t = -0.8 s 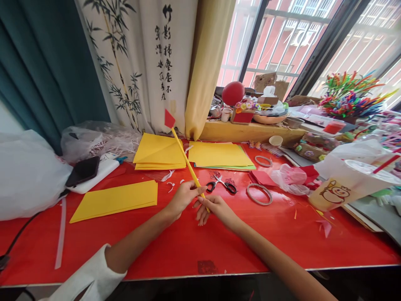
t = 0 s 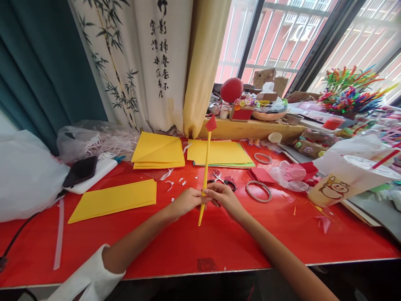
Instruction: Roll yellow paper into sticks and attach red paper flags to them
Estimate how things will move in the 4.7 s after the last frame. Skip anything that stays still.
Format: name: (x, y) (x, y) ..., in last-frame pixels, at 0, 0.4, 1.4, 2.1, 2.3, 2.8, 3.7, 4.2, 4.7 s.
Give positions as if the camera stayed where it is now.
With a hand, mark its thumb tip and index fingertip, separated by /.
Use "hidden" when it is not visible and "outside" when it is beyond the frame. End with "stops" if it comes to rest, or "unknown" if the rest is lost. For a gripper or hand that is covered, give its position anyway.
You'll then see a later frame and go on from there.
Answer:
yellow paper stick with red flag: (206, 171) (210, 170) (223, 162) (229, 182) (229, 183) (250, 178) (220, 161) (220, 160) (227, 159)
left hand: (216, 199)/(209, 208) (216, 201)/(210, 208) (209, 196)/(215, 197) (205, 184)/(209, 190) (205, 183)/(205, 194) (206, 183)/(206, 189) (203, 178)/(203, 189) (206, 180)/(203, 180) (207, 185)/(207, 182)
right hand: (205, 189)/(206, 194) (208, 186)/(212, 193) (213, 183)/(218, 193) (217, 186)/(216, 191) (214, 191)/(212, 195) (209, 194)/(208, 195) (210, 186)/(208, 196) (210, 184)/(208, 196) (214, 181)/(210, 191)

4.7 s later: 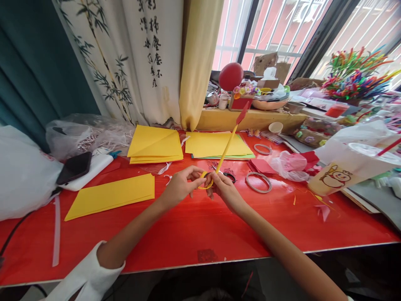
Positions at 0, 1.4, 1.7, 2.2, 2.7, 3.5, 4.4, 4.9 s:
yellow paper stick with red flag: (226, 150) (190, 164) (185, 172) (175, 156) (178, 153) (176, 153) (170, 158) (190, 170)
black-handled scissors: (221, 173) (221, 173) (221, 173) (221, 173) (215, 174) (216, 180) (189, 184) (190, 185)
left hand: (205, 178)/(205, 175) (195, 164)/(198, 166) (186, 159)/(187, 163) (175, 151)/(176, 154) (176, 151)/(183, 148) (175, 151)/(173, 154) (179, 155)/(181, 153) (195, 168)/(192, 172)
right hand: (212, 173)/(208, 184) (201, 185)/(196, 190) (194, 205)/(198, 212) (217, 170)/(212, 177) (213, 177)/(221, 175) (222, 186)/(224, 180) (203, 196)/(198, 180) (209, 202)/(198, 187)

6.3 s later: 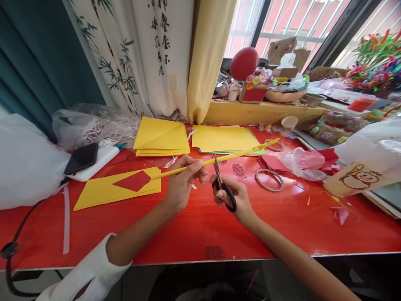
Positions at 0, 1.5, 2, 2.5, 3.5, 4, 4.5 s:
yellow paper stick with red flag: (197, 165) (198, 172) (199, 175) (174, 169) (189, 169) (190, 169) (190, 173)
black-handled scissors: (221, 185) (222, 184) (225, 186) (227, 169) (221, 184) stops
left hand: (202, 163)/(198, 170) (207, 169)/(202, 176) (209, 171)/(203, 177) (203, 162)/(201, 166) (212, 167)/(209, 172) (212, 169)/(212, 170) (215, 174)/(215, 173)
right hand: (215, 192)/(212, 185) (209, 187)/(210, 186) (211, 187)/(208, 188) (217, 177)/(222, 162) (223, 173)/(221, 171) (227, 175)/(223, 175) (226, 171)/(226, 174)

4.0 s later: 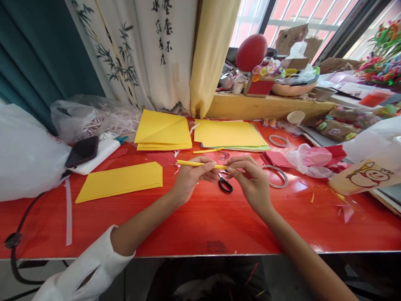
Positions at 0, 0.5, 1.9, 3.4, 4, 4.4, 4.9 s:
yellow paper stick with red flag: (193, 164) (193, 168) (193, 172) (195, 179) (194, 169) (201, 171) (200, 172)
thin roll of double-sided tape: (273, 176) (273, 176) (273, 176) (260, 178) (217, 166) (214, 174) (215, 180)
left hand: (216, 164)/(215, 165) (218, 169)/(218, 168) (208, 173)/(214, 169) (212, 176)/(218, 176) (201, 165)/(216, 162) (218, 172)/(221, 166) (216, 172)/(219, 174)
right hand: (231, 170)/(227, 170) (230, 166)/(230, 169) (226, 163)/(220, 172) (251, 178)/(260, 183) (229, 166)/(229, 177) (223, 173)/(221, 177) (223, 174)/(222, 182)

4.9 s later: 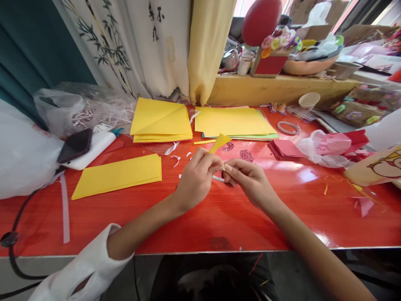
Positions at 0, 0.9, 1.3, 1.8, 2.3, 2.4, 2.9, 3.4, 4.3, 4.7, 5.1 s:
yellow paper stick with red flag: (200, 165) (202, 163) (196, 156) (204, 169) (204, 170) (204, 170) (199, 166) (203, 169) (197, 181) stops
thin roll of double-sided tape: (218, 174) (224, 174) (257, 144) (258, 161) stops
left hand: (219, 165)/(222, 167) (220, 166)/(220, 171) (217, 151)/(219, 152) (224, 163)/(228, 160) (225, 164)/(230, 159) (225, 164)/(230, 159) (220, 160)/(224, 154) (223, 165)/(228, 160) (222, 173)/(214, 183) (221, 171)/(219, 175) (219, 177)/(213, 186)
right hand: (226, 167)/(225, 176) (225, 170)/(224, 177) (246, 151)/(242, 152) (228, 164)/(224, 167) (226, 166)/(222, 168) (226, 166)/(222, 168) (228, 165)/(227, 169) (228, 165)/(230, 173) (229, 169)/(233, 144) (229, 174)/(224, 163) (226, 177)/(229, 169)

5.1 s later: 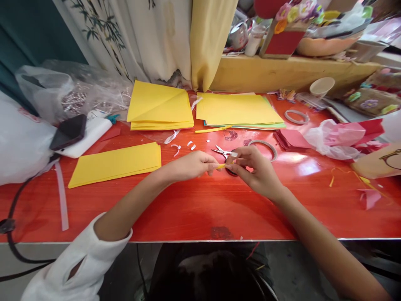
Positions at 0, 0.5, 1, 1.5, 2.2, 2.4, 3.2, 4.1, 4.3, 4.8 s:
yellow paper stick with red flag: (199, 168) (197, 165) (198, 160) (201, 162) (204, 146) (203, 152) (212, 161) (214, 171) (216, 175) (216, 178)
left hand: (222, 167)/(215, 177) (216, 164)/(218, 171) (219, 160)/(225, 162) (225, 163)/(230, 160) (238, 188)/(240, 179) (226, 159)/(225, 148) (227, 159)/(226, 158) (230, 167)/(228, 174) (231, 165)/(236, 176) (233, 169)/(233, 176)
right hand: (230, 167)/(233, 158) (226, 167)/(236, 160) (232, 157)/(243, 151) (234, 153)/(248, 149) (244, 145)/(254, 147) (247, 149)/(254, 151) (242, 149)/(259, 145) (243, 151)/(260, 148) (245, 152)/(264, 148) (245, 152)/(264, 149)

